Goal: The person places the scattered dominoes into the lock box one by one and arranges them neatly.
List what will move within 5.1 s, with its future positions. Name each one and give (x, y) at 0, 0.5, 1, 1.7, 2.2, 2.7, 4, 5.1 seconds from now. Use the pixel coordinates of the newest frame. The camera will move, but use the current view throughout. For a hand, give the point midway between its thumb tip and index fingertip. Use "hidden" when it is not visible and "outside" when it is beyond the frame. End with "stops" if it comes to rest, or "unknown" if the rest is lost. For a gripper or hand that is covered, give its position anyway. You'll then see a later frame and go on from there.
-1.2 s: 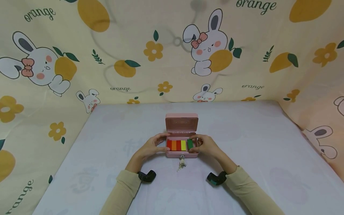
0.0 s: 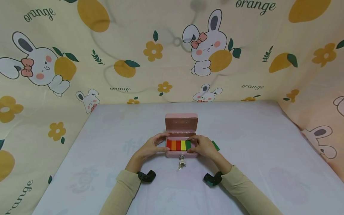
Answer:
right hand: (192, 145) (192, 146) (192, 146) (192, 145) (196, 143) (201, 143) (213, 142) (217, 146)

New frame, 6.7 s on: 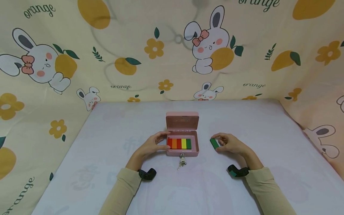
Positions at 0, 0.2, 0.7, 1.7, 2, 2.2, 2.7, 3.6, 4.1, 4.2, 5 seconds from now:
green domino: (214, 143) (214, 143) (210, 142) (203, 140) (202, 141) (201, 141) (200, 141) (195, 141) stops
right hand: (219, 144) (218, 144) (215, 144) (208, 142) (206, 142) (205, 143) (204, 142) (199, 142) stops

